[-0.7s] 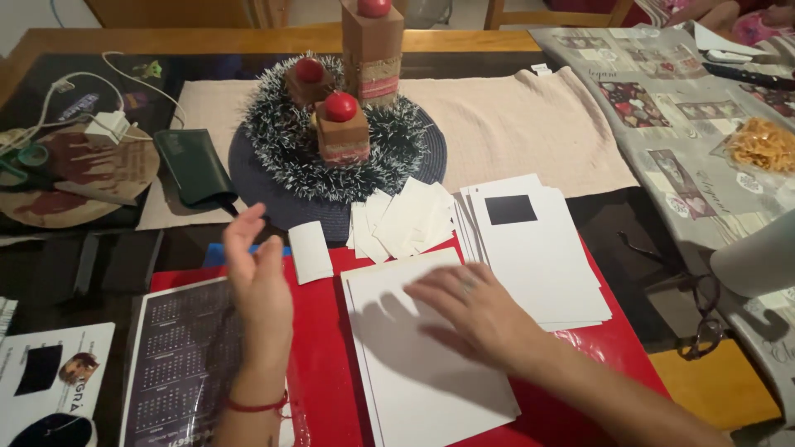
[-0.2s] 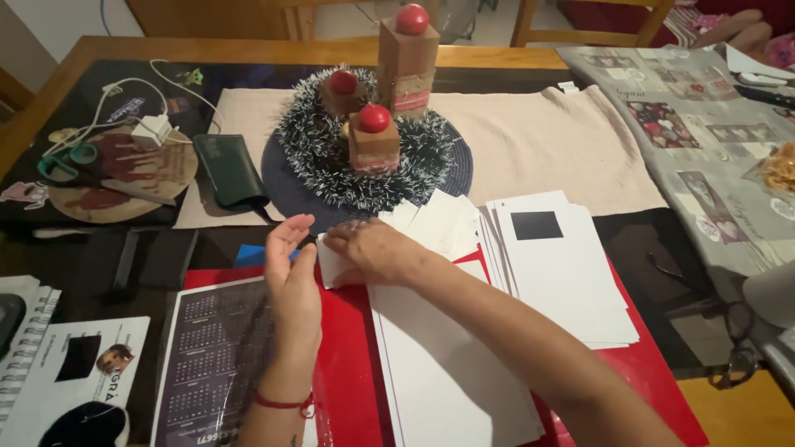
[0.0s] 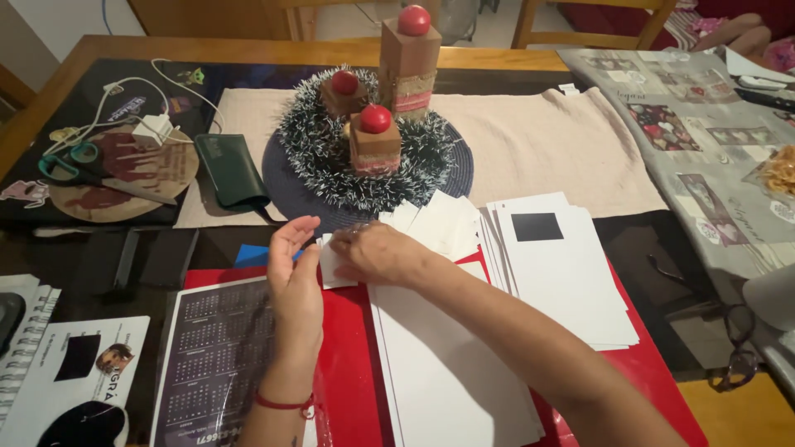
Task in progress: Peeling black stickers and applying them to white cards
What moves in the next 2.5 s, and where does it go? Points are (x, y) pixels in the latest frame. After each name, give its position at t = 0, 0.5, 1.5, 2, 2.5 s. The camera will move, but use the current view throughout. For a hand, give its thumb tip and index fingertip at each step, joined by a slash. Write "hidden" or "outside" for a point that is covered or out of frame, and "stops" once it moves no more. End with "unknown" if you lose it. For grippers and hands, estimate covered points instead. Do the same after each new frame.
small sticker with white backing: (334, 258) (338, 248) (381, 229) (382, 226) (389, 227)
left hand: (315, 250)/(309, 222) (321, 252)/(318, 225) (390, 277)/(373, 221) (400, 285)/(372, 221) (406, 282)/(379, 220)
right hand: (337, 274)/(337, 249) (344, 265)/(344, 256) (386, 239)/(386, 227) (391, 232)/(382, 227) (393, 229)/(388, 228)

